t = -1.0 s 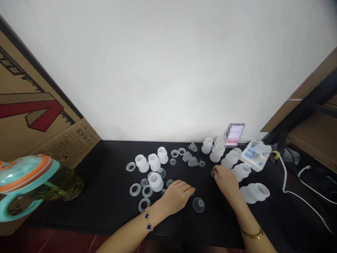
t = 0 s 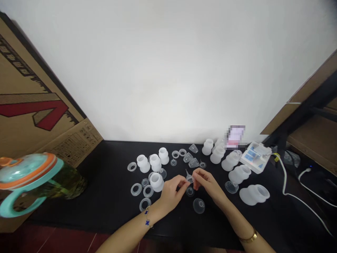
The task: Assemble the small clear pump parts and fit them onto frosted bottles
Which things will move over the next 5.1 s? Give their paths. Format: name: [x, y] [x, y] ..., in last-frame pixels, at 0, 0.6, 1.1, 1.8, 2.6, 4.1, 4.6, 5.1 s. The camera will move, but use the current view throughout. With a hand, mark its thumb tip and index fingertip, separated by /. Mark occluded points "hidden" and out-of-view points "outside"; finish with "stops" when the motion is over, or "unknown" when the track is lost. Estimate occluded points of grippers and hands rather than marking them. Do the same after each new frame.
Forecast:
clear pointed nozzle tip: [189, 177] [189, 177] [189, 175] [189, 177] [190, 177] [193, 186] [190, 177] [185, 174]
translucent screw collar ring: [183, 152] [183, 152] [183, 152] [183, 152] [183, 152] [188, 148] [193, 165] [191, 171]
left hand: [188, 182]/[187, 186] [186, 178]/[186, 184] [188, 181]/[189, 181] [186, 179]/[188, 177] [188, 180]/[188, 175] [193, 190]/[195, 182] [189, 181]/[190, 174] [185, 176]/[186, 170]
right hand: [192, 173]/[194, 181] [191, 178]/[192, 180] [192, 176]/[190, 174] [192, 179]/[189, 176] [198, 172]/[192, 168] [189, 151]/[189, 151] [198, 161]/[194, 164] [195, 167]/[190, 167]

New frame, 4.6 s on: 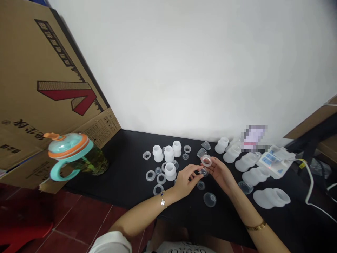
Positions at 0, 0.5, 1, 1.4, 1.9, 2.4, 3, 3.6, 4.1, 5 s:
clear pointed nozzle tip: [204, 171] [198, 167] [198, 169] [200, 169] [200, 171] stops
translucent screw collar ring: [206, 161] [204, 166] [205, 168] [206, 167] [208, 166] [208, 165] [207, 165] [203, 168] [203, 170] [203, 171]
left hand: [202, 175]/[203, 169] [198, 170]/[199, 165] [199, 171]/[199, 166] [199, 171]/[200, 166] [201, 174]/[200, 170] [201, 173]/[199, 174] [202, 175]/[202, 171] [203, 175]/[198, 178] [203, 175]/[198, 172] [203, 176]/[198, 172]
right hand: [212, 157]/[207, 160] [207, 163]/[203, 163] [209, 163]/[205, 166] [211, 164]/[206, 158] [212, 163]/[209, 164] [211, 162]/[207, 163] [212, 163]/[207, 161] [207, 171]/[207, 169] [204, 173]/[203, 169] [206, 168]/[201, 169]

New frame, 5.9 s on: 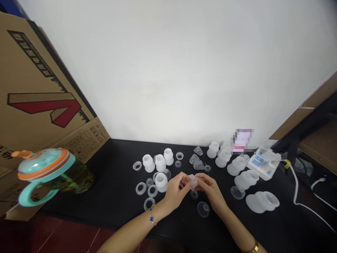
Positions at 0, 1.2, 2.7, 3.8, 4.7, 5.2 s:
clear pointed nozzle tip: [191, 183] [192, 180] [192, 183] [192, 179] [191, 177] [188, 173]
translucent screw collar ring: [193, 181] [195, 180] [194, 178] [199, 173] [200, 175] [202, 192]
left hand: [193, 182]/[190, 184] [196, 186]/[194, 173] [193, 182]/[190, 185] [191, 179]/[187, 177] [189, 176]/[186, 176] [187, 174]/[184, 173]
right hand: [196, 178]/[192, 178] [199, 175]/[196, 178] [197, 176]/[194, 175] [204, 169]/[198, 166] [204, 171]/[199, 168] [207, 198]/[197, 185]

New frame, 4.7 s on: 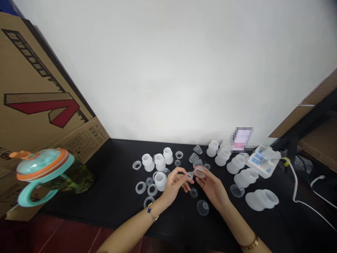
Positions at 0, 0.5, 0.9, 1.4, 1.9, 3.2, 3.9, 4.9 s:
translucent screw collar ring: [199, 174] [201, 191] [195, 235] [190, 201] [191, 184] [193, 177] stops
clear dome cap: [203, 207] [203, 207] [202, 200] [205, 187] hidden hidden hidden hidden
right hand: [203, 170]/[199, 167] [206, 196]/[196, 184] outside/[181, 235] [189, 209]/[180, 190] [192, 178]/[186, 177] [199, 172]/[193, 169] [197, 175]/[191, 171] [196, 178]/[193, 173]

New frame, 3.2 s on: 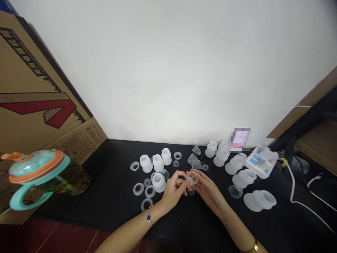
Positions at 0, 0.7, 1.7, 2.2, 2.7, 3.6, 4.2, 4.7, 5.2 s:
left hand: [189, 179]/[186, 179] [190, 180]/[185, 178] [188, 177]/[186, 179] [190, 179]/[188, 177] [190, 180]/[192, 181] [190, 180]/[190, 179] [190, 181]/[192, 182] [190, 184]/[191, 184] [189, 184]/[189, 184]
right hand: [197, 173]/[192, 170] [195, 176]/[189, 172] [195, 180]/[191, 174] [191, 181]/[191, 177] [190, 182]/[190, 175] [191, 181]/[188, 177] [192, 181]/[191, 185] [191, 181]/[191, 186] [192, 183]/[189, 183]

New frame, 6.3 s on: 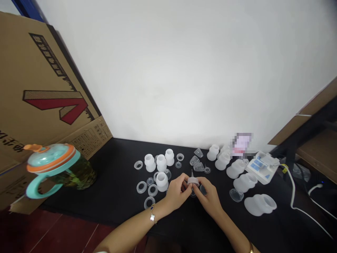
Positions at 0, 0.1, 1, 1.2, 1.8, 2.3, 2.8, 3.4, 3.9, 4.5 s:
right hand: [194, 184]/[192, 184] [194, 184]/[191, 183] [195, 185]/[193, 182] [195, 185]/[193, 183] [195, 186]/[193, 186] [194, 186]/[193, 187] [195, 186]/[194, 188] [195, 186]/[195, 190] stops

